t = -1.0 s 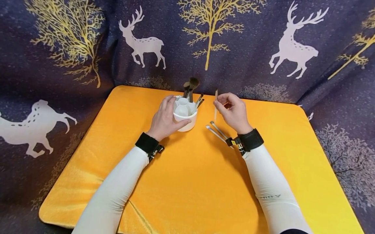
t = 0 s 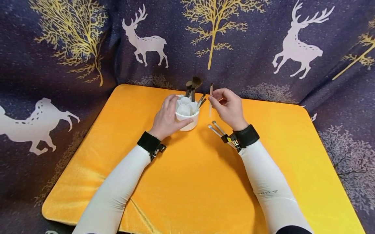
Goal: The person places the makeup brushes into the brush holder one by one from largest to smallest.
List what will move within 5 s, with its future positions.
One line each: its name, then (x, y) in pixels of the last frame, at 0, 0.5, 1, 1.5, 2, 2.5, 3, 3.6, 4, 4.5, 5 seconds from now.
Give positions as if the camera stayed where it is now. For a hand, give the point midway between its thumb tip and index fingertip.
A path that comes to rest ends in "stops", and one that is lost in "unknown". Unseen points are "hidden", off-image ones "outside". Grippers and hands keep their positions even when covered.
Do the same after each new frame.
thin makeup brush with small dark tip: (211, 100) (205, 96) (201, 95) (197, 102) (195, 111) stops
right hand: (210, 96) (205, 92) (201, 92) (198, 95) (197, 96) (205, 95) (213, 96) (218, 99) (222, 100) (224, 102) (224, 106)

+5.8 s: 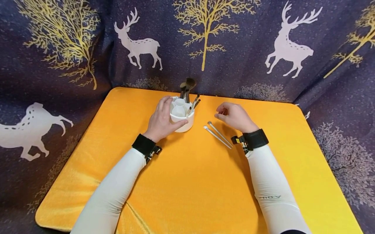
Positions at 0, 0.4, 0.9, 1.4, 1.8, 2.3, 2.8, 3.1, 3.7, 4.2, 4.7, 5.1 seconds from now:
right hand: (216, 113) (216, 115) (214, 120) (214, 125) (214, 128) stops

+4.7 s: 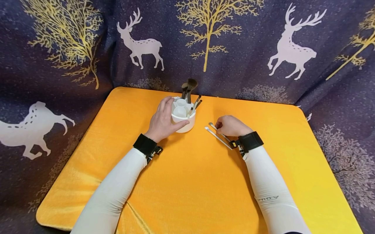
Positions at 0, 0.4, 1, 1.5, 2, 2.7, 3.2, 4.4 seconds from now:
thin makeup brush with brown bristles: (220, 133) (220, 132) (219, 129) (217, 124) (217, 119) (218, 111) (218, 110) (213, 105)
right hand: (216, 130) (215, 130) (215, 125) (214, 120) (213, 114) (216, 107) (216, 106) (213, 102)

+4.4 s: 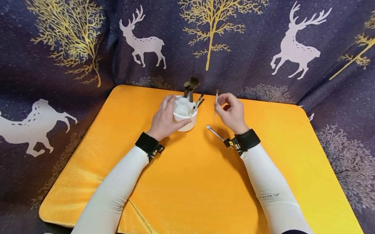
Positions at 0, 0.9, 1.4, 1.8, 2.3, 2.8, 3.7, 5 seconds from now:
thin makeup brush with brown bristles: (216, 104) (210, 99) (206, 96) (202, 96) (198, 97) (196, 100) (196, 108) (196, 108)
right hand: (216, 101) (211, 96) (207, 93) (204, 92) (199, 93) (196, 94) (202, 95) (214, 102)

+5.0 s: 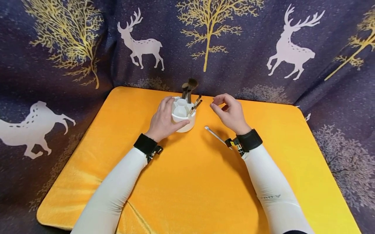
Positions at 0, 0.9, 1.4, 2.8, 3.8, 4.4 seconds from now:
right hand: (212, 103) (218, 108) (215, 115) (214, 127) (214, 132) (214, 135)

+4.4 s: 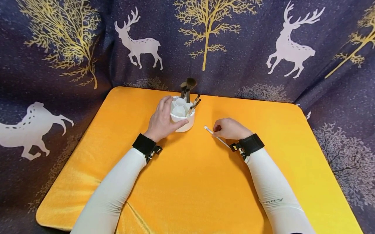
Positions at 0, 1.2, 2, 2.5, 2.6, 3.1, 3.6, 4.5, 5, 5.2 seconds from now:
thin makeup brush with white bristles: (218, 137) (218, 138) (217, 136) (218, 127) (218, 125) (220, 116) (224, 108) (224, 105) (222, 101) (221, 99)
right hand: (213, 134) (212, 136) (211, 133) (214, 123) (214, 121) (217, 112) (223, 105) (224, 102) (222, 98) (221, 96)

